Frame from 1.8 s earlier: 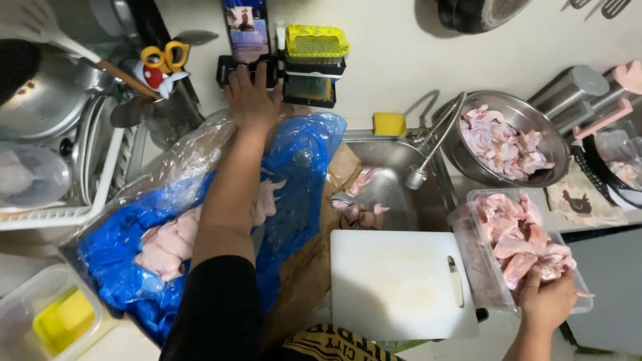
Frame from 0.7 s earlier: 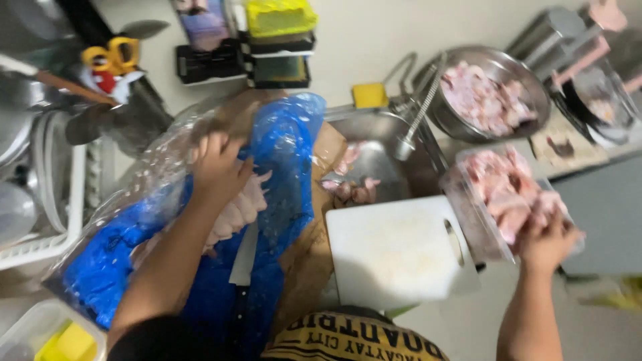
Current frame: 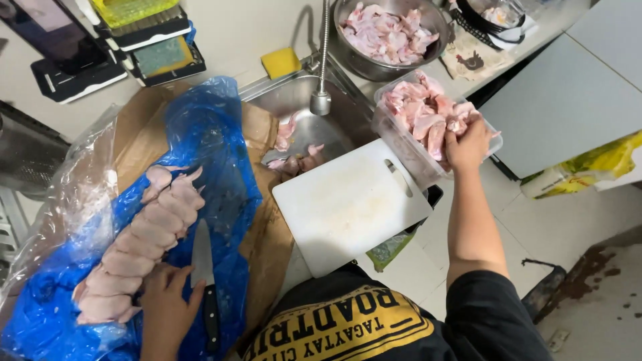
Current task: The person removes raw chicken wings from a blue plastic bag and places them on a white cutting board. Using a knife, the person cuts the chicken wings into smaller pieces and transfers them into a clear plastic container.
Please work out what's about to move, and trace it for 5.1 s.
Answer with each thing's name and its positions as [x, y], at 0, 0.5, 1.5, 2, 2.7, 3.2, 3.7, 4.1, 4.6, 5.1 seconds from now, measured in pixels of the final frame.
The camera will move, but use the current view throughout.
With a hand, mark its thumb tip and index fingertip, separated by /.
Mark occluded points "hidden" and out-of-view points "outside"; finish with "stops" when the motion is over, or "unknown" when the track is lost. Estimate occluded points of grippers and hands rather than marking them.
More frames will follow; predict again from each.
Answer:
left hand: [200, 280]/[192, 268] [195, 279]/[190, 269] [202, 277]/[200, 270] [203, 274]/[200, 266] [270, 297]/[282, 299] [198, 196]/[204, 211] [42, 64]/[17, 8] [48, 50]/outside [35, 57]/outside [32, 49]/outside
right hand: [451, 127]/[468, 121] [478, 98]/[487, 79] [437, 98]/[441, 104] [439, 99]/[442, 101] [438, 100]/[439, 105] [436, 104]/[436, 105] [439, 101]/[441, 105] [437, 105]/[441, 105] [438, 106]/[443, 106] [442, 107]/[445, 105]

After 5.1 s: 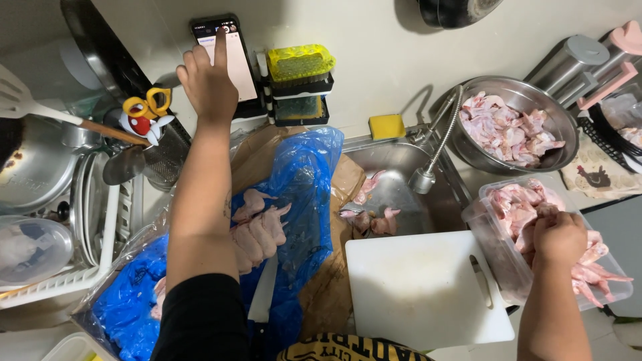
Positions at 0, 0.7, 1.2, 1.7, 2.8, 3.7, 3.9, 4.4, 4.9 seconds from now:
kitchen knife with black handle: [262, 311] [262, 311] [262, 311] [262, 311] [262, 311] [262, 311] [251, 301] [262, 300] [381, 273]
raw chicken wing: [252, 204] [252, 204] [252, 204] [252, 204] [236, 185] [389, 277] [405, 289] [400, 292] [378, 296]
left hand: [209, 82]/[218, 28] [211, 80]/[223, 28] [217, 162]/[224, 142] [213, 333]/[208, 325] [232, 189]/[228, 188] [314, 302]/[304, 296] [264, 327]/[251, 309] [261, 329]/[255, 291] [369, 283]/[364, 279]
right hand: [549, 219]/[554, 217] [547, 218]/[554, 218] [551, 224]/[547, 216] [533, 205]/[533, 199] [450, 318]/[445, 312] [386, 307]/[390, 300] [400, 306]/[401, 304] [396, 313]/[406, 301] [374, 311]/[386, 304]

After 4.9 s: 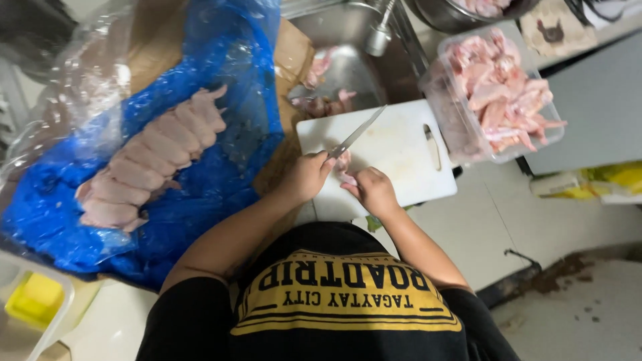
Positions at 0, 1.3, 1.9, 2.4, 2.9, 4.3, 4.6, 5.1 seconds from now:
kitchen knife with black handle: [346, 142] [335, 175] [341, 177] [377, 162] [310, 191] [268, 171] [268, 171] [267, 179]
raw chicken wing: [344, 170] [366, 167] [361, 166] [368, 167] [363, 158] [534, 86] [533, 87] hidden
left hand: [335, 159]/[329, 158] [324, 187]/[311, 191] [323, 190]/[315, 192] [351, 182]/[344, 188] [289, 203]/[283, 214] [255, 181]/[244, 189] [255, 181]/[244, 190] [268, 185]/[260, 185]
right hand: [342, 184]/[353, 177] [361, 187]/[375, 183] [367, 187]/[377, 190] [374, 179]/[383, 184] [350, 158]/[366, 139] [513, 93]/[535, 78] [519, 97]/[545, 87] [541, 95]/[564, 83]

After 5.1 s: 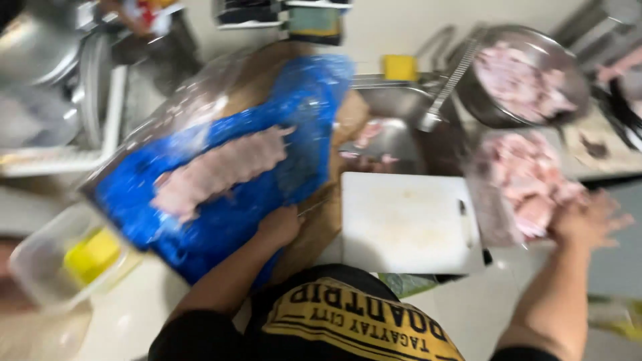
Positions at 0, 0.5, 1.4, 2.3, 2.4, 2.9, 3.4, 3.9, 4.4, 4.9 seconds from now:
kitchen knife with black handle: [306, 211] [257, 213] [236, 212] [234, 228] stops
frozen block of chicken wings: [221, 172] [221, 172] [221, 172] [224, 158] [221, 153] [223, 154] [226, 155] [226, 150] [246, 159] [250, 182]
left hand: [303, 219]/[295, 217] [255, 234]/[248, 217] [244, 228]/[228, 222] [184, 213]/[151, 187] [180, 213]/[168, 205] [177, 212]/[172, 209] [195, 203]/[167, 186] [213, 171]/[182, 174] [210, 172]/[198, 185] [217, 173]/[205, 183]
right hand: [574, 200]/[599, 194] [488, 227]/[517, 217] [391, 221]/[388, 213] [388, 220]/[387, 211] [389, 221]/[387, 212] [390, 222]/[389, 215] [389, 221]/[390, 214] [372, 210]/[375, 197] [296, 191]/[289, 169] [271, 196]/[263, 155]

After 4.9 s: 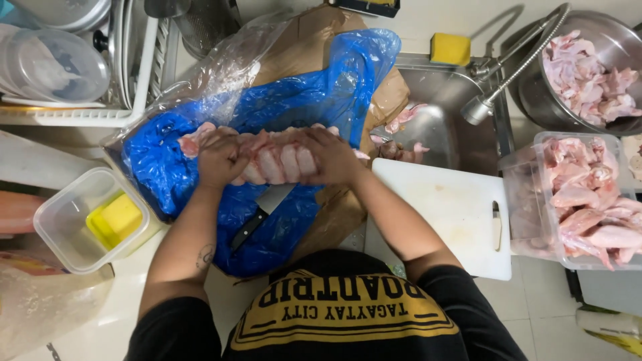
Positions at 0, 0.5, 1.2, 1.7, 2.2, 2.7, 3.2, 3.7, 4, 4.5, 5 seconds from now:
frozen block of chicken wings: [276, 157] [275, 146] [274, 153] [306, 132] [292, 152] [294, 155] [292, 154] [293, 152] [290, 151] [294, 148] [297, 156]
left hand: [247, 147]/[235, 156] [248, 160]/[232, 123] [249, 122]/[243, 131] [232, 124]/[220, 134] [221, 115]/[218, 119] [227, 97]/[231, 112] [237, 117]/[230, 123] [242, 163]/[234, 141] [239, 154]/[233, 140] [210, 135]/[198, 127] [322, 158]/[307, 139]
right hand: [302, 177]/[298, 132] [321, 185]/[320, 135] [325, 185]/[318, 131] [340, 179]/[351, 131] [344, 184]/[336, 136] [342, 183]/[337, 134] [343, 175]/[334, 133] [336, 181]/[334, 132] [340, 179]/[338, 133] [341, 181]/[341, 137] [367, 176]/[381, 142]

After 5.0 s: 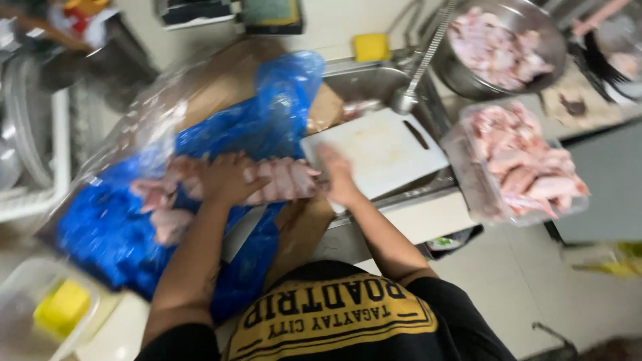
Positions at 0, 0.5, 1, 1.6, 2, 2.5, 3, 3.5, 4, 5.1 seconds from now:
kitchen knife with black handle: [239, 239] [239, 239] [239, 239] [239, 239] [239, 239] [239, 239] [224, 251] [208, 264] hidden [136, 160]
white cutting board: [376, 157] [365, 155] [364, 181] [392, 212] stops
frozen block of chicken wings: [246, 180] [241, 178] [235, 173] [233, 177] [236, 178] [232, 188] [222, 209] [213, 211] [231, 208] [230, 214]
left hand: [268, 178]/[250, 162] [256, 181]/[239, 162] [243, 171]/[227, 158] [240, 173]/[223, 155] [240, 175]/[226, 159] [249, 202]/[230, 182] [229, 235]/[222, 214] [210, 277]/[195, 274] [221, 260]/[214, 259] [196, 179]/[195, 170]
right hand: [320, 182]/[325, 146] [387, 157]/[387, 169] [394, 205]/[392, 201] [412, 242]/[412, 237] [416, 243]/[413, 241] [388, 242]/[388, 248] [283, 209]/[293, 198] [270, 196]/[273, 190] [274, 194]/[277, 184] [282, 239]/[284, 227]

